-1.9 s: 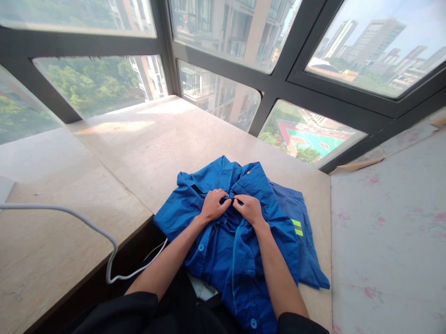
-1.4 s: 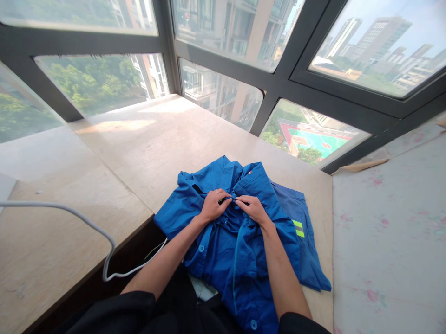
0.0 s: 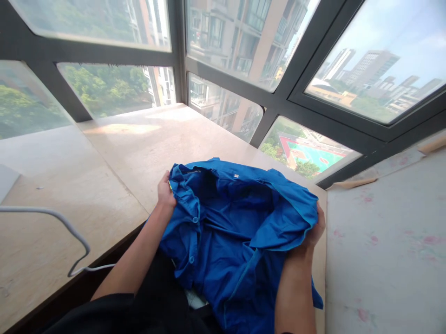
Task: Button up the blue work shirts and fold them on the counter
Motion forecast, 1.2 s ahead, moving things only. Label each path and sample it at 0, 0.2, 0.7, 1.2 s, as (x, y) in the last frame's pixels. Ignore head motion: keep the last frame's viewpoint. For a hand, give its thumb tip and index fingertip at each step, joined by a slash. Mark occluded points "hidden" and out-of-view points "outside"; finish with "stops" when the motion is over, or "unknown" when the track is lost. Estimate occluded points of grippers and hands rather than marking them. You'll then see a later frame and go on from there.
bright teal-blue work shirt: (233, 232) (230, 235) (216, 249) (159, 184)
left hand: (172, 167)/(183, 169) (201, 223)/(212, 191) (194, 232)/(201, 228) (95, 113)/(80, 107)
right hand: (314, 200)/(303, 195) (298, 200)/(290, 197) (285, 257)/(279, 253) (261, 204)/(257, 192)

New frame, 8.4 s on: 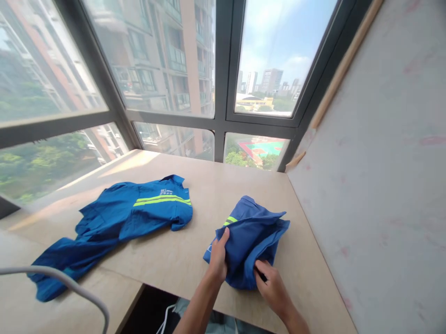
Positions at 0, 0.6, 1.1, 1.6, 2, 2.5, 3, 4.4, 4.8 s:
periwinkle-blue work shirt: (247, 241) (236, 255) (240, 254) (238, 185) (244, 201) (239, 250) (241, 242) (239, 209) (241, 222)
left hand: (230, 227)/(234, 229) (153, 256)/(158, 250) (190, 239)/(182, 231) (175, 154)/(174, 153) (181, 232)/(179, 234) (186, 234)/(188, 230) (220, 227)/(221, 218) (225, 235)/(212, 217) (225, 256)/(217, 233)
right hand: (253, 268)/(251, 279) (307, 245)/(305, 246) (284, 233)/(284, 234) (326, 161)/(323, 161) (325, 225)/(325, 225) (317, 284)/(295, 270) (250, 212)/(242, 197) (258, 233)/(251, 230) (251, 286)/(246, 277)

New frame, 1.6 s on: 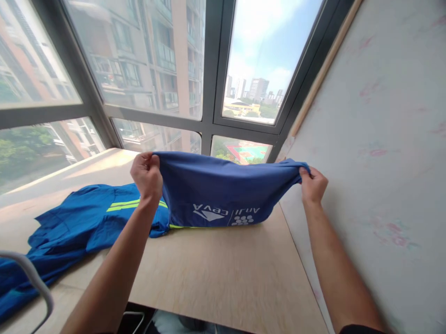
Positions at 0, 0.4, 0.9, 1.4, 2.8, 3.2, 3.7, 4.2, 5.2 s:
periwinkle-blue work shirt: (222, 188) (227, 205) (221, 254) (224, 246) (223, 212) (225, 226) (227, 226) (224, 226) (223, 229)
left hand: (156, 156)/(155, 155) (160, 239)/(157, 241) (166, 241)/(168, 236) (203, 232)/(205, 222) (207, 240)/(195, 221) (206, 262)/(199, 238) (229, 285)/(224, 263) (220, 273)/(228, 269) (231, 273)/(227, 266)
right hand: (301, 167)/(298, 167) (299, 226)/(299, 226) (293, 281)/(274, 270) (234, 215)/(226, 201) (240, 236)/(233, 233) (231, 290)/(227, 282) (240, 275)/(237, 276) (229, 283)/(230, 271) (234, 267)/(230, 268)

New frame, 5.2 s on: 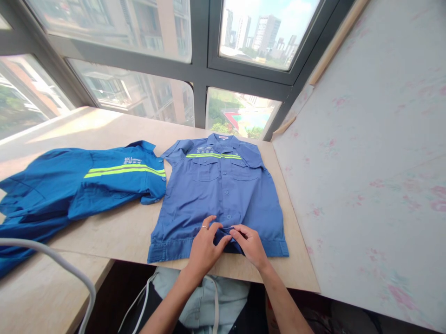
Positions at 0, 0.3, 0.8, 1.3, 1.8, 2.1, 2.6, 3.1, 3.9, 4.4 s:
left hand: (228, 236)/(224, 229) (230, 236)/(226, 230) (222, 233)/(224, 227) (222, 233)/(224, 225) (222, 234)/(225, 228) (223, 237)/(227, 234) (221, 234)/(217, 231) (222, 235)/(219, 235) (215, 235)/(217, 241) (214, 236)/(215, 243)
right hand: (231, 230)/(227, 231) (230, 230)/(227, 229) (229, 226)/(229, 223) (230, 229)/(227, 220) (230, 231)/(223, 224) (232, 237)/(226, 234) (230, 235)/(228, 231) (225, 232)/(225, 226) (225, 231)/(225, 229) (223, 231)/(223, 230)

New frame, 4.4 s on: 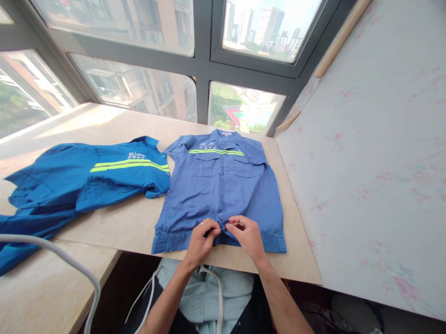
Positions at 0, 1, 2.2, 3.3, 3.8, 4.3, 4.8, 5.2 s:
left hand: (217, 229)/(218, 235) (203, 227)/(203, 232) (228, 216)/(227, 210) (228, 215)/(229, 205) (230, 217)/(233, 215) (226, 215)/(232, 215) (226, 213)/(231, 217) (225, 211)/(231, 215)
right hand: (227, 224)/(227, 224) (262, 219)/(266, 218) (234, 213)/(230, 213) (235, 213)/(234, 216) (234, 213)/(233, 216) (234, 212)/(235, 211) (235, 213)/(226, 209) (233, 211)/(228, 210)

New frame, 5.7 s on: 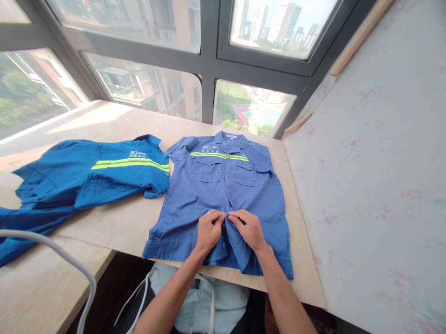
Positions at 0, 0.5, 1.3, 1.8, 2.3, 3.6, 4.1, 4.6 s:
periwinkle-blue work shirt: (224, 199) (223, 199) (223, 198) (222, 198) (218, 204) (219, 215) stops
left hand: (223, 215)/(229, 218) (222, 214)/(228, 217) (222, 217)/(228, 220) (219, 213)/(224, 216) (195, 213)/(198, 216) (225, 210)/(226, 207) (222, 208)/(225, 209) (221, 207)/(224, 209)
right hand: (230, 216)/(226, 216) (230, 217)/(225, 217) (229, 219)/(227, 217) (238, 214)/(236, 212) (247, 216)/(246, 216) (228, 203)/(228, 210) (229, 204)/(228, 207) (230, 206)/(220, 202)

